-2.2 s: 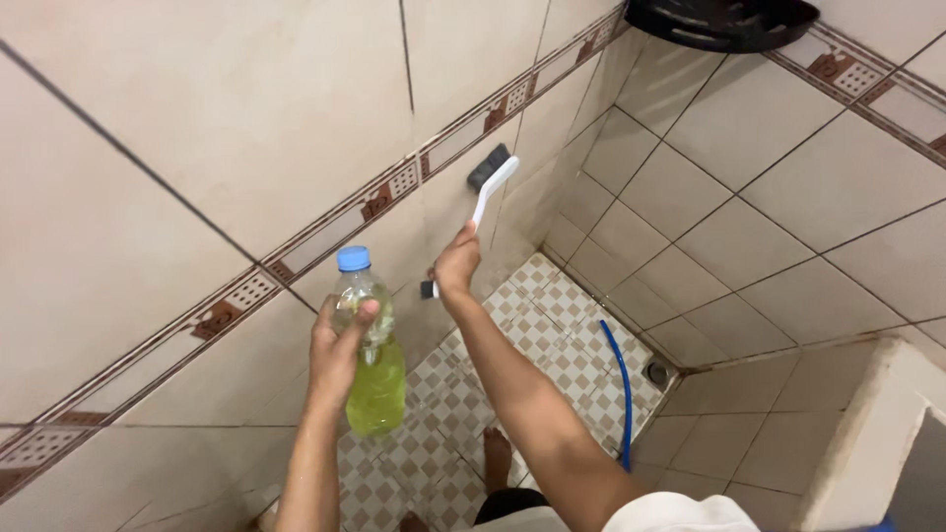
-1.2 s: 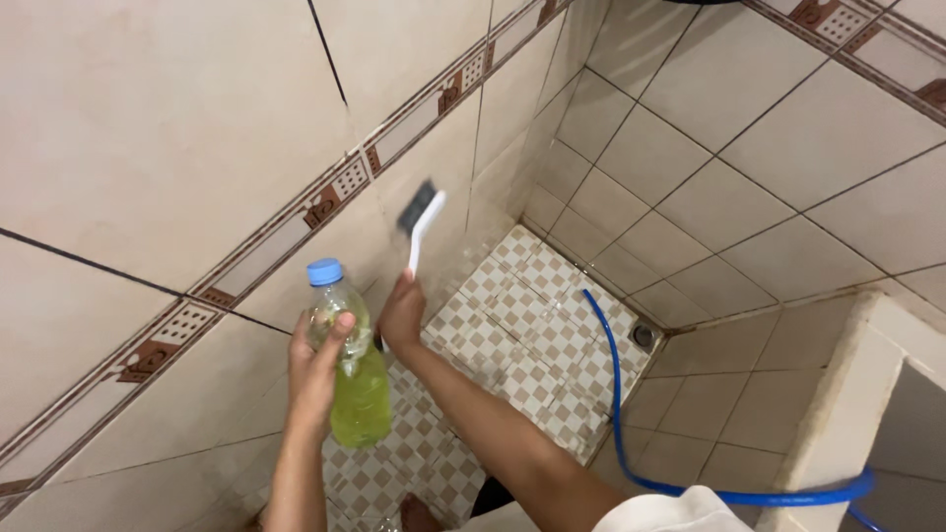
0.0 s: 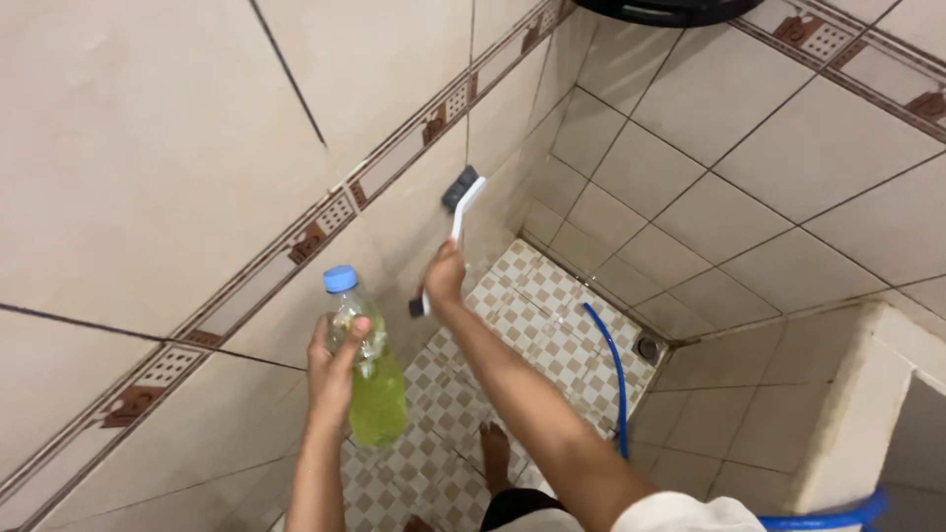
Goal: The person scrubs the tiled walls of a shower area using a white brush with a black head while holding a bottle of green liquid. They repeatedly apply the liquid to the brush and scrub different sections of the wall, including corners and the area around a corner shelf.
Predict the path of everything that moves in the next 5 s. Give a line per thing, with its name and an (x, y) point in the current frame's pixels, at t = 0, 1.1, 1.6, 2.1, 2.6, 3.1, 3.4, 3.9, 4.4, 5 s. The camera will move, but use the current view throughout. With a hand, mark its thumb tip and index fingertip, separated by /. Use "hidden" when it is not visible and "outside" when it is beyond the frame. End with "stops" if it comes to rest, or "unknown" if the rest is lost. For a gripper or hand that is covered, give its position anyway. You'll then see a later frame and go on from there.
white scrub brush with black bristles: (457, 228) (485, 143) (466, 209) (480, 134) (498, 104) (471, 162) (492, 152) (494, 170) (513, 122) (492, 210)
blue-capped bottle of green liquid: (368, 364) (360, 354) (358, 350) (363, 345) (415, 327) (444, 330) (457, 327) (459, 316) (456, 317) (449, 325)
left hand: (360, 321)/(357, 323) (354, 314)/(351, 305) (353, 315)/(349, 303) (359, 311)/(354, 305) (418, 288)/(410, 288) (442, 292)/(430, 284) (451, 288)/(441, 287) (450, 281)/(437, 282) (445, 285)/(429, 280) (443, 290)/(430, 294)
right hand: (447, 221)/(425, 247) (480, 138)/(453, 158) (454, 223)/(437, 239) (470, 167)/(454, 173) (494, 120)/(474, 150) (474, 166)/(462, 194) (491, 162)/(480, 180) (488, 164)/(475, 181) (512, 136)/(500, 159) (484, 211)/(468, 229)

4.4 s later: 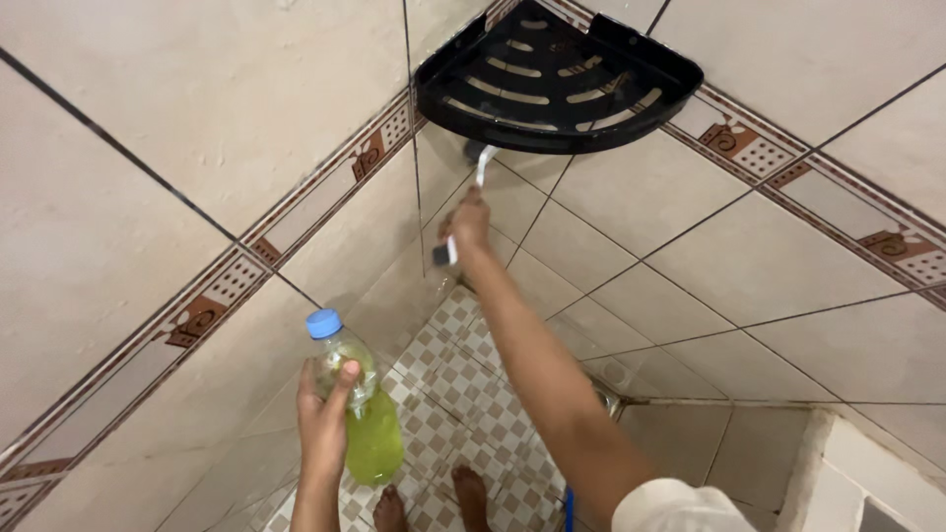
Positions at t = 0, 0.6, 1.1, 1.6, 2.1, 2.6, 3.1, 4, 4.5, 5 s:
white scrub brush with black bristles: (479, 183) (449, 269) (440, 266) (429, 298) (559, 315) (590, 313) (506, 319) (444, 348) (480, 338) (427, 257)
blue-capped bottle of green liquid: (359, 402) (355, 407) (348, 418) (345, 428) (479, 314) (506, 270) (394, 374) (253, 451) (359, 390) (338, 406)
left hand: (350, 366)/(342, 354) (352, 369)/(344, 366) (345, 385)/(337, 379) (340, 381)/(333, 371) (488, 272)/(486, 290) (489, 236)/(488, 256) (372, 341)/(382, 353) (235, 421)/(241, 439) (364, 358)/(342, 349) (341, 375)/(334, 370)
right hand: (476, 198)/(460, 220) (440, 269)/(420, 286) (432, 284)/(413, 300) (426, 298)/(410, 316) (558, 325)/(547, 343) (585, 328)/(582, 346) (506, 326)/(507, 348) (444, 355)/(450, 376) (479, 355)/(472, 362) (414, 266)/(407, 279)

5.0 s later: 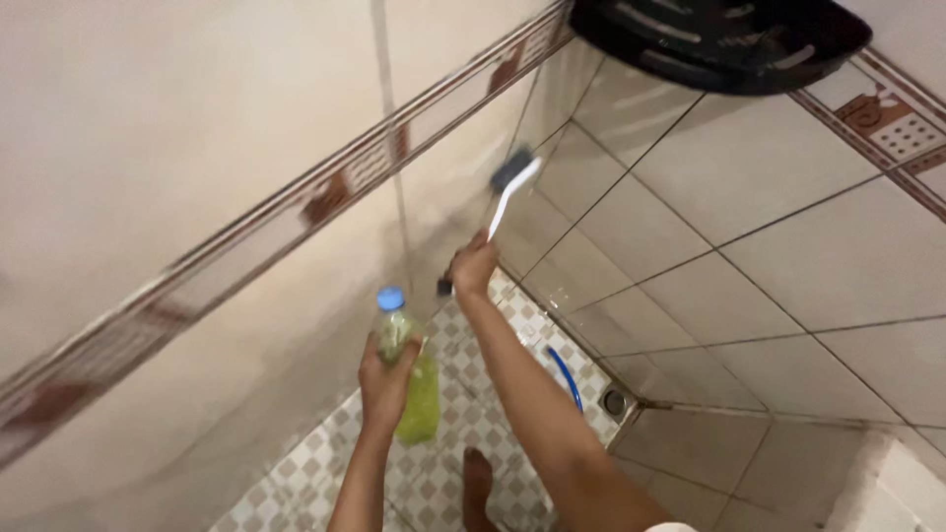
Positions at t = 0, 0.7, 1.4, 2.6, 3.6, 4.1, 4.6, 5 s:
white scrub brush with black bristles: (495, 219) (475, 252) (512, 213) (534, 222) (518, 265) (524, 256) (506, 255) (491, 278)
blue-capped bottle of green liquid: (408, 371) (428, 345) (435, 347) (441, 364) (448, 367) (441, 367) (433, 369) (425, 373)
left hand: (414, 337)/(403, 332) (430, 316)/(418, 311) (440, 321)/(427, 315) (443, 335)/(436, 330) (456, 339)/(447, 336) (448, 342)/(438, 336) (439, 343)/(428, 339) (431, 347)/(419, 342)
right hand: (480, 227)/(471, 241) (472, 250)/(462, 272) (506, 209)/(492, 226) (510, 240)/(497, 250) (516, 251)/(500, 270) (505, 272)/(489, 287) (496, 266)/(479, 281) (481, 277)/(469, 290)

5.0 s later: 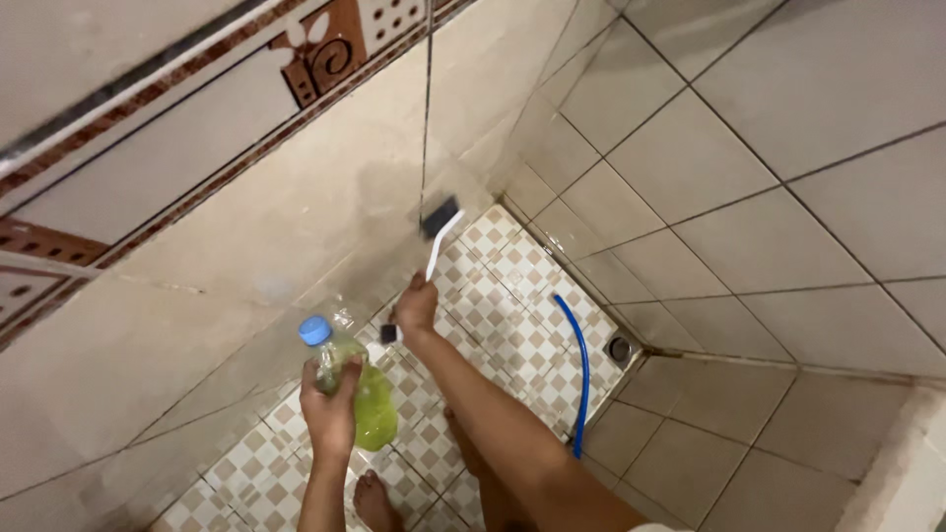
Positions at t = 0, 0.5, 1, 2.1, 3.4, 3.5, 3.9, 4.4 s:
white scrub brush with black bristles: (432, 262) (459, 226) (427, 232) (432, 242) (413, 247) (414, 261) (451, 226) (438, 259)
blue-capped bottle of green liquid: (352, 387) (344, 394) (343, 397) (333, 408) (308, 425) (308, 422) (330, 410) (358, 424)
left hand: (353, 359)/(343, 354) (347, 369)/(332, 356) (347, 369)/(336, 365) (336, 381)/(325, 378) (306, 398)/(294, 394) (308, 394)/(297, 391) (324, 387)/(305, 392) (346, 403)/(337, 412)
right hand: (420, 263)/(409, 278) (448, 229)/(435, 249) (418, 245)/(407, 264) (411, 266)/(399, 278) (404, 255)/(389, 273) (401, 265)/(386, 283) (455, 243)/(458, 236) (450, 258)/(462, 240)

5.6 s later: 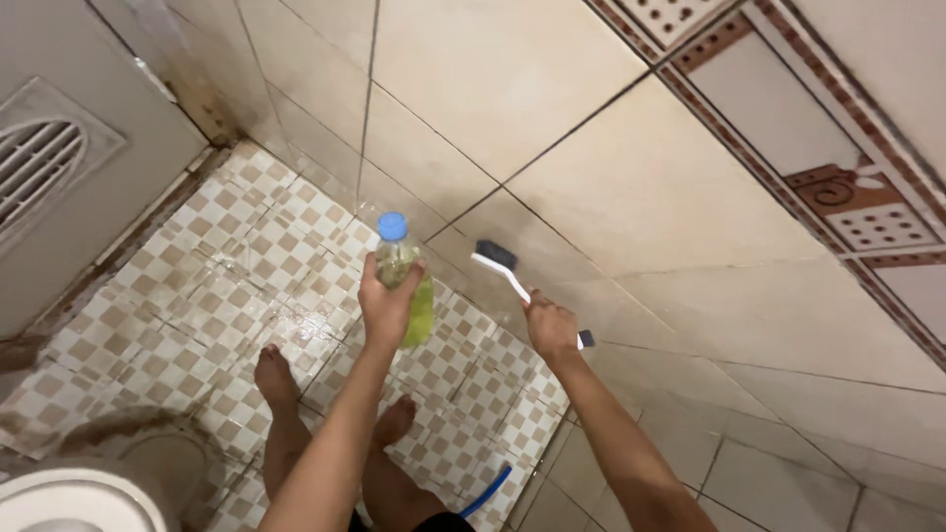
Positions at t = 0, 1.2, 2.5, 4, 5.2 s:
white scrub brush with black bristles: (519, 288) (522, 243) (519, 217) (504, 227) (511, 183)
blue-capped bottle of green liquid: (405, 285) (399, 285) (401, 275) (398, 267) (385, 258)
left hand: (421, 262)/(403, 258) (414, 261)/(395, 256) (415, 253)/(397, 246) (414, 248)/(397, 240) (401, 239)/(388, 226)
right hand: (519, 291)/(531, 290) (528, 256)/(543, 259) (517, 230)/(531, 237) (502, 235)/(518, 235) (503, 197)/(510, 213)

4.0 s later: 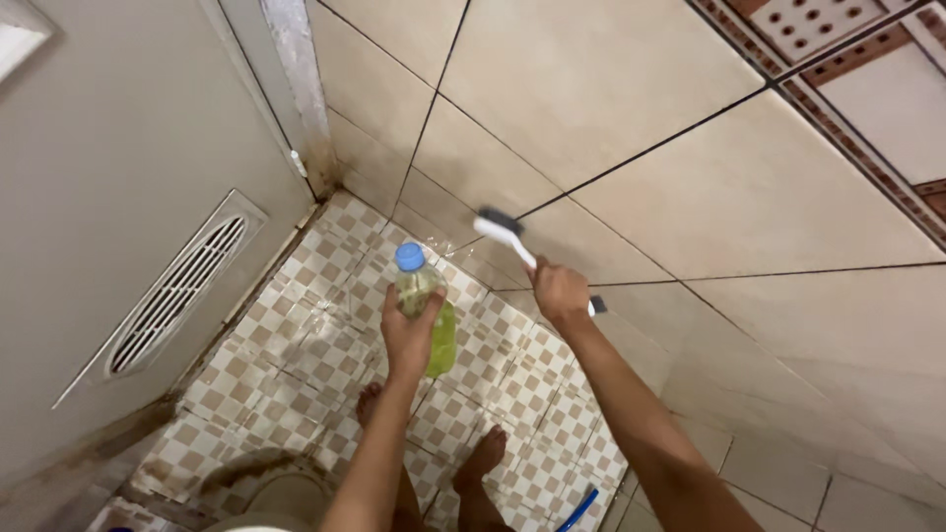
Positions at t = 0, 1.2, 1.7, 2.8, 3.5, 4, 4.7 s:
white scrub brush with black bristles: (525, 256) (526, 212) (494, 219) (459, 258) (469, 215) (495, 189) (462, 189)
blue-capped bottle of green liquid: (427, 313) (414, 306) (415, 312) (345, 266) (373, 277) (375, 285) (380, 269)
left hand: (440, 293)/(423, 286) (426, 286)/(413, 275) (425, 292)/(411, 282) (403, 242)/(395, 229) (412, 241)/(401, 228) (399, 257)/(367, 238) (398, 243)/(369, 235)
right hand: (524, 264)/(539, 262) (520, 228)/(529, 241) (490, 229)/(505, 240) (471, 255)/(473, 291) (470, 231)/(468, 245) (489, 218)/(501, 225) (458, 194)/(472, 201)

